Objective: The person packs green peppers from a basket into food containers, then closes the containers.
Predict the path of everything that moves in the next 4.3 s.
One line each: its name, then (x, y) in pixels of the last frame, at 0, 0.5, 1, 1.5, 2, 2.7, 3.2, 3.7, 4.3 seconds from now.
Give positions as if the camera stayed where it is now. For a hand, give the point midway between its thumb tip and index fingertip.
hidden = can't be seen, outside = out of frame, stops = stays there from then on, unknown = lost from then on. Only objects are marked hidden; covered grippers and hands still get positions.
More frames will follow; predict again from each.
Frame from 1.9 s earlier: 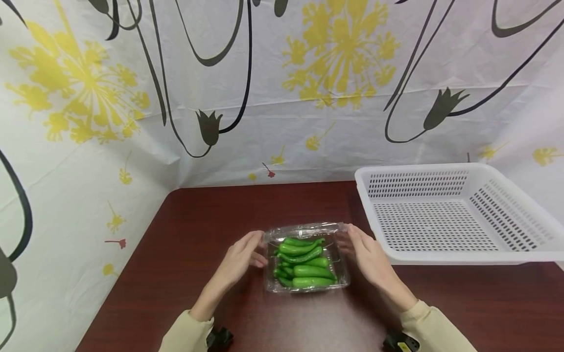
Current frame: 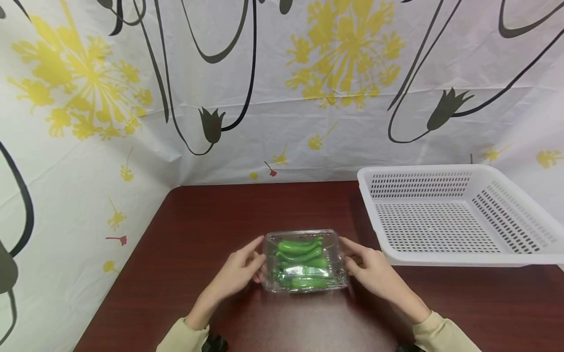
left hand: (271, 247) (270, 250) (269, 258) (268, 262) (269, 265) (272, 279) (275, 284) stops
right hand: (347, 247) (348, 250) (349, 253) (349, 255) (349, 259) (350, 279) (349, 282) stops

